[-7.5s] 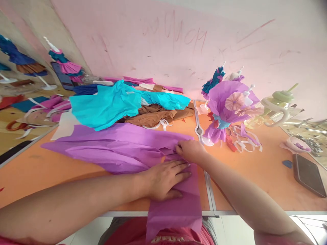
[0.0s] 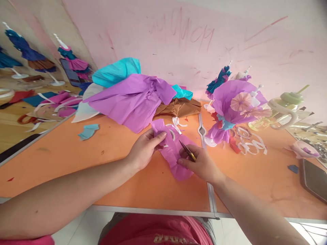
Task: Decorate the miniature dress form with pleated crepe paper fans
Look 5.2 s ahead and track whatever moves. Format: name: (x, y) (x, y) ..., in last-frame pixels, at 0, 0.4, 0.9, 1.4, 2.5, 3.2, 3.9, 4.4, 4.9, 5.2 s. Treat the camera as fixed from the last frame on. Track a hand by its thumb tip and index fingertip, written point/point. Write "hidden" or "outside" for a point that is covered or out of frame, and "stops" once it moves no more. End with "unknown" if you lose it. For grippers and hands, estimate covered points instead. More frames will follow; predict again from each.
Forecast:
small purple crepe paper piece: (175, 151) (177, 152) (176, 152) (174, 152) (173, 152) (173, 151) (174, 153) (178, 158) (179, 157) (182, 155)
yellow thread snips: (188, 151) (189, 149) (191, 147) (188, 145) (179, 156) (181, 155) (185, 154) (193, 151) (193, 149) (204, 142)
left hand: (166, 134)/(165, 135) (171, 139)/(168, 135) (170, 139)/(168, 136) (161, 131)/(158, 129) (155, 124)/(147, 123) (160, 128)/(153, 125) (165, 135)/(165, 135) (168, 173)/(170, 171) (170, 156)/(165, 155) (171, 148)/(163, 150)
right hand: (177, 161)/(180, 156) (180, 158)/(181, 150) (184, 150)/(183, 152) (192, 146)/(183, 151) (180, 158)/(179, 166) (183, 155)/(180, 160) (191, 153)/(184, 162) (184, 160)/(182, 147) (184, 158)/(185, 158) (190, 145)/(193, 148)

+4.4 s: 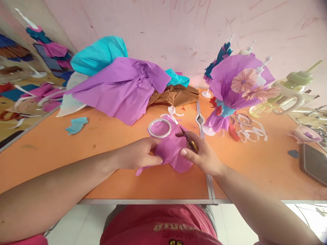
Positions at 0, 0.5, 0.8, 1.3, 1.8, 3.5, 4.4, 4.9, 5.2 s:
small purple crepe paper piece: (174, 148) (175, 147) (178, 145) (175, 145) (172, 143) (172, 140) (174, 142) stops
yellow thread snips: (190, 140) (190, 138) (202, 130) (194, 133) (185, 136) (177, 144) (177, 144) (175, 145) (175, 146)
left hand: (164, 164)/(166, 162) (165, 146)/(161, 145) (164, 138)/(156, 140) (171, 138)/(172, 129) (167, 133)/(167, 125) (163, 130)/(167, 126) (164, 136)/(166, 130) (164, 133)/(163, 130) (168, 136)/(165, 132)
right hand: (179, 149)/(178, 137) (181, 147)/(182, 148) (186, 134)/(190, 137) (180, 138)/(184, 141) (188, 135)/(182, 144) (174, 147)/(179, 155) (173, 147)/(180, 155) (173, 148)/(180, 157) (173, 149)/(178, 158)

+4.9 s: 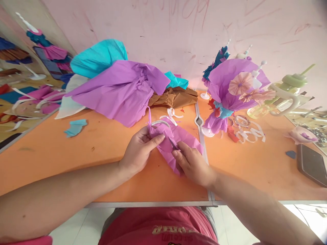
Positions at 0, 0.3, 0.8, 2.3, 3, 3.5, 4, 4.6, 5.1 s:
small purple crepe paper piece: (173, 144) (174, 144) (174, 144) (174, 145) (175, 147) (175, 147) (175, 147) (177, 147) (157, 166)
white tape roll: (160, 129) (160, 129) (160, 129) (160, 129) (160, 129) (160, 129) (166, 124) (164, 120) (170, 126)
yellow thread snips: (174, 146) (174, 148) (175, 148) (175, 146) (185, 139) (190, 138) (218, 145) (227, 148) (227, 148)
narrow purple crepe paper offcut: hidden (155, 126) (153, 127) (162, 132) (147, 119) (154, 116) (149, 114) stops
curled white tape backing strip: (172, 115) (172, 115) (172, 115) (172, 115) (172, 115) (172, 115) (172, 115) (174, 114) (182, 116)
left hand: (163, 135)/(162, 132) (167, 138)/(164, 134) (167, 139)/(163, 130) (170, 142)/(170, 142) (145, 126)/(148, 115) (159, 117)/(164, 117) (158, 132)/(163, 130) (156, 131)/(161, 130) (159, 138)/(164, 137)
right hand: (172, 150)/(180, 158) (172, 151)/(177, 159) (171, 151)/(175, 158) (174, 149)/(179, 156) (182, 144)/(186, 148) (186, 144)/(187, 144) (219, 148)/(224, 148) (200, 168)/(195, 158) (177, 150)/(180, 146)

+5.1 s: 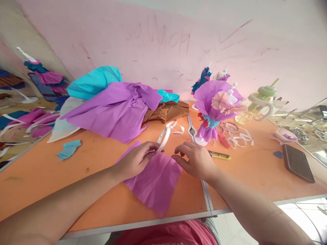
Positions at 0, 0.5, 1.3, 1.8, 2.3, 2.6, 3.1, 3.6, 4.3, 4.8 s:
small purple crepe paper piece: (153, 180) (145, 184) (133, 188) (133, 188) (137, 185) (128, 162) stops
white tape roll: (163, 140) (150, 135) (150, 139) (151, 143) (146, 128) (170, 156) (171, 169) (159, 153) (161, 155) (160, 156)
curled white tape backing strip: (175, 127) (162, 124) (163, 125) (165, 126) (164, 122) (177, 129) (196, 143) (171, 156) (168, 178) (166, 179)
left hand: (154, 152)/(159, 150) (145, 143)/(150, 141) (149, 148)/(151, 145) (154, 149)/(152, 148) (140, 131)/(145, 132) (160, 161)/(165, 161) (173, 182)/(172, 182) (162, 156)/(166, 141) (168, 165)/(165, 142) (169, 167)/(167, 145)

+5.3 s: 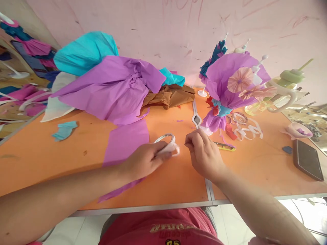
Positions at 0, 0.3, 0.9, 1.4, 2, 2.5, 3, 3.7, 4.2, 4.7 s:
white tape roll: (165, 144) (163, 141) (163, 135) (163, 134) (165, 136) (167, 139) (167, 141) (166, 138) (164, 136) (159, 134)
yellow thread snips: (223, 146) (218, 146) (210, 145) (177, 144) (174, 146) (174, 147) (174, 149) (178, 145) (179, 142) (186, 138)
left hand: (170, 156)/(172, 153) (166, 146)/(170, 147) (162, 144)/(166, 140) (162, 144)/(167, 138) (166, 145)/(172, 145) (168, 150)/(175, 148) (168, 151)/(174, 150) (166, 149)/(174, 146) (162, 147)/(171, 137) (164, 149)/(165, 152)
right hand: (191, 142)/(187, 144) (195, 138)/(193, 139) (217, 145)/(218, 144) (184, 145)/(181, 153) (178, 149)/(180, 156) (175, 153)/(180, 156) (176, 153)/(176, 159) (181, 148)/(184, 160) (183, 142)/(184, 154) (189, 139)/(192, 152)

